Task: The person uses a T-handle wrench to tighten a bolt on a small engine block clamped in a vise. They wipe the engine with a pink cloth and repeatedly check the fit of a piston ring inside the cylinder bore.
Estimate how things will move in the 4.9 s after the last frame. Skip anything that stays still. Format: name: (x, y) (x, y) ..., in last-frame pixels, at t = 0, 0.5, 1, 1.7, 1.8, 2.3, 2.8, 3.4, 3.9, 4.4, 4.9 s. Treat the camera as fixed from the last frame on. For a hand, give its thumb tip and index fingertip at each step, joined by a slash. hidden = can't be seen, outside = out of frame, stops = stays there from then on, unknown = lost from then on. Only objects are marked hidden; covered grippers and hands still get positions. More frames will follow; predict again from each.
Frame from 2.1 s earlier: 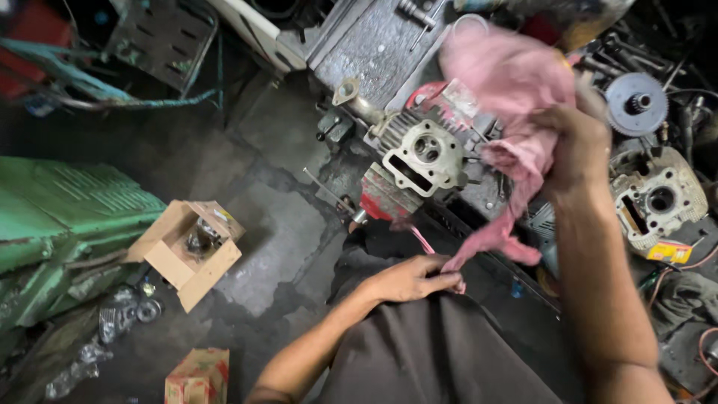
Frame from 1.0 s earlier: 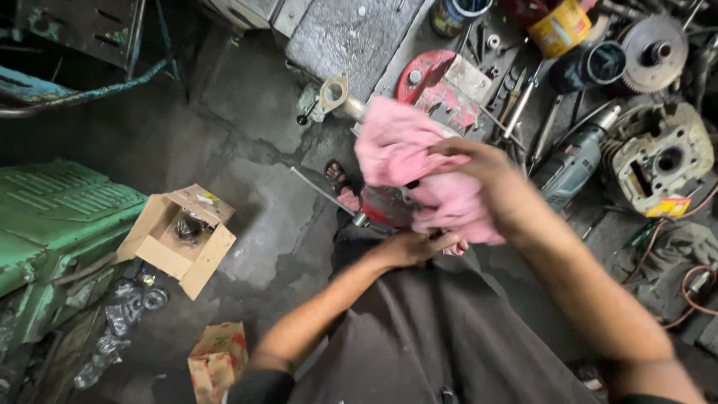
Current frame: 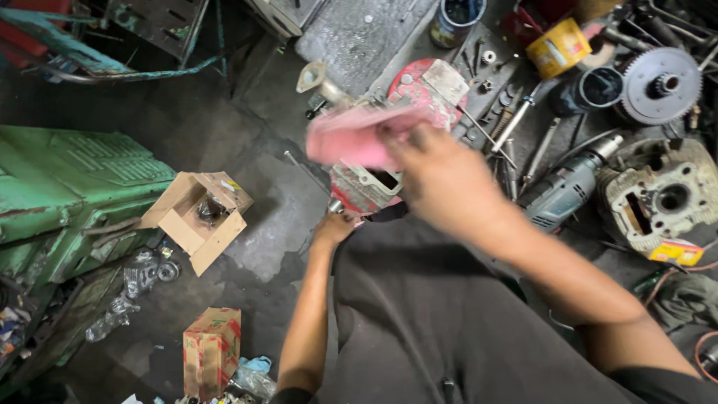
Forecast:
pink cloth: (365, 132) (388, 135) (418, 228) (510, 217) (507, 233) (563, 184) (564, 139) (548, 135) (544, 149) stops
small metal engine valve: hidden hidden hidden hidden hidden (606, 160) (678, 164) (583, 178) (434, 122) (404, 125) (389, 138)
left hand: (364, 213)/(355, 215) (364, 210)/(357, 200) (417, 217)/(436, 213) (537, 86)/(550, 50) (522, 75)/(537, 47) (628, 157)/(650, 150) (646, 193)/(670, 188) (594, 226)/(610, 225) (417, 223)/(410, 226) (309, 215)/(291, 203) (352, 116)/(356, 102)
right hand: (417, 167)/(400, 137) (408, 172)/(402, 153) (473, 244)/(462, 216) (560, 259)/(558, 246) (560, 266)/(557, 253) (619, 191)/(602, 193) (646, 176)/(617, 167) (589, 169)/(572, 148) (443, 133)/(458, 127) (404, 123)/(420, 130) (421, 156)/(418, 151)

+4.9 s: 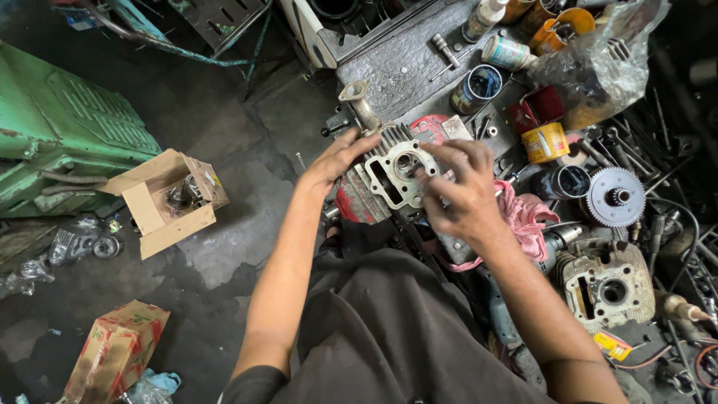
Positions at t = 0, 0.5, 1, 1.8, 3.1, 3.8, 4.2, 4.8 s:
left hand: (375, 141)/(378, 133) (382, 142)/(389, 136) (381, 139)/(390, 130) (380, 141)/(386, 120) (378, 137)/(384, 126) (377, 138)/(389, 131) (377, 140)/(385, 128) (376, 138)/(391, 139)
right hand: (428, 187)/(428, 181) (399, 187)/(407, 174) (407, 201)/(415, 162) (405, 207)/(416, 161) (429, 188)/(451, 139) (405, 199)/(410, 158) (429, 192)/(443, 158) (412, 197)/(423, 156)

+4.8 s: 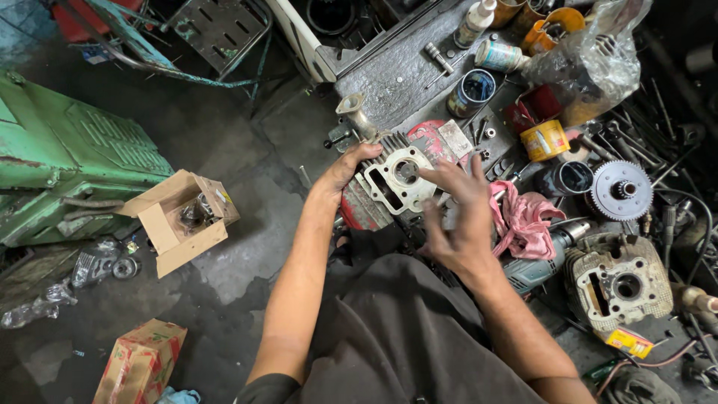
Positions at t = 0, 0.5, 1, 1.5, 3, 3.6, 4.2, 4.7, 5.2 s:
pink cloth: (523, 222) (523, 222) (523, 222) (523, 222) (523, 222) (523, 222) (523, 222) (578, 252) (579, 236)
metal T-handle wrench: hidden hidden hidden hidden hidden hidden hidden (508, 196) (518, 208)
small metal engine valve: (406, 171) (407, 171) (406, 171) (405, 174) (399, 165) (516, 141) (544, 145) stops
left hand: (376, 148)/(391, 147) (376, 149)/(385, 135) (375, 148)/(385, 136) (375, 149)/(387, 140) (375, 150)/(390, 144) (365, 150)/(359, 142) (390, 256)/(383, 251) (489, 222)/(478, 204) (515, 221)/(506, 212)
right hand: (414, 203)/(421, 163) (411, 210)/(418, 172) (410, 212)/(419, 162) (412, 206)/(421, 160) (397, 185)/(393, 159) (521, 138)/(514, 130) (509, 166)/(520, 156) (586, 259)/(594, 249) (565, 262)/(572, 242)

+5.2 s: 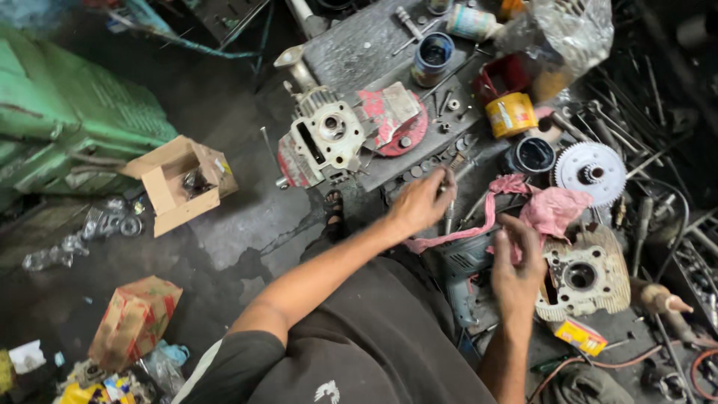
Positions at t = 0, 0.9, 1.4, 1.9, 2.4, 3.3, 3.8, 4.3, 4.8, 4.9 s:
metal T-handle wrench: (458, 177) (351, 172) (319, 144) (324, 147) (309, 117) (340, 136) (315, 125) (333, 148) (351, 150) (335, 142)
left hand: (454, 190)/(448, 181) (268, 153)/(264, 142) (315, 125)/(316, 106) (304, 121)/(321, 107) (277, 111)/(272, 102) (360, 83)/(382, 16) (332, 132)/(318, 155) (292, 211)/(280, 152) (427, 94)/(451, 109) (385, 57)/(386, 97)
right hand: (499, 235)/(508, 216) (358, 167)/(352, 141) (347, 159)/(314, 129) (336, 155)/(341, 149) (374, 114)/(389, 96) (372, 159)/(378, 157) (390, 144)/(401, 112) (363, 199)/(357, 160) (351, 138)/(347, 132) (366, 142)/(369, 125)

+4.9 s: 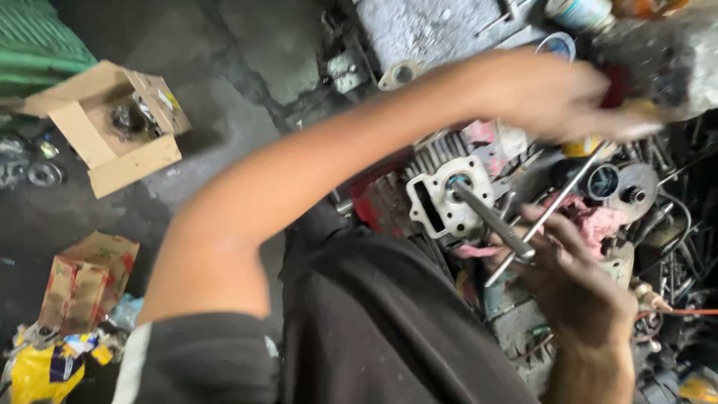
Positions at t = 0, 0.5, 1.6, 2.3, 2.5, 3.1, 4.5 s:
metal T-handle wrench: (499, 227) (477, 223) (486, 226) (501, 232) (498, 229) (474, 213) (531, 212)
left hand: (633, 167)/(546, 157) (432, 299)/(418, 259) (436, 299)/(415, 294) (617, 200)/(586, 177) (635, 189)/(561, 178) (441, 309)/(431, 236) (265, 157)/(260, 152)
right hand: (554, 245)/(531, 199) (496, 274)/(472, 214) (497, 267)/(471, 207) (515, 216)/(490, 205) (547, 238)/(523, 202) (494, 273)/(485, 235) (491, 205)/(489, 202)

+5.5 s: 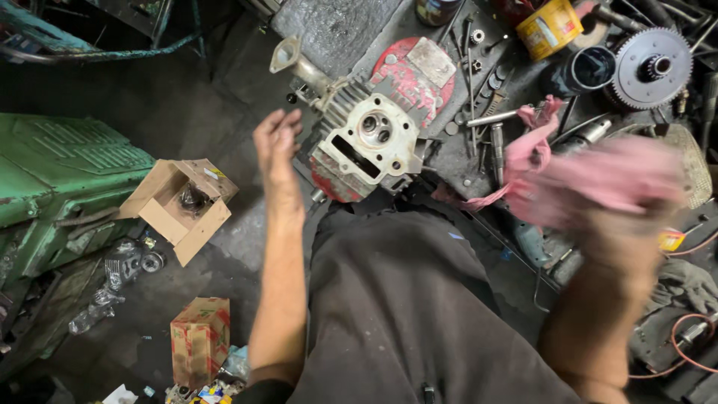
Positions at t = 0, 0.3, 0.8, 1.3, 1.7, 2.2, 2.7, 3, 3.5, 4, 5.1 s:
pink cloth: (589, 180) (420, 123) (395, 131) (392, 138) (534, 136) (554, 138) stops
small metal engine valve: (546, 31) (546, 31) (546, 31) (546, 31) (546, 31) (531, 26) (469, 81) (389, 99) (379, 124) (374, 121) (372, 125)
left hand: (286, 131)/(278, 113) (316, 112)/(299, 90) (315, 119)/(301, 99) (311, 118)/(305, 99) (323, 118)/(302, 99) (320, 112)/(316, 95) (326, 111)/(337, 79) (325, 108)/(336, 79) (325, 109)/(338, 78) (326, 108)/(325, 71) (327, 107)/(339, 68)
right hand: (553, 183)/(578, 154) (415, 162)/(389, 130) (403, 167)/(382, 134) (390, 169)/(379, 127) (535, 166)/(550, 125) (527, 33)/(534, 35) (465, 99)/(488, 61) (396, 102)/(417, 101) (392, 144)/(394, 130) (389, 156)/(380, 116) (420, 140)/(421, 96)

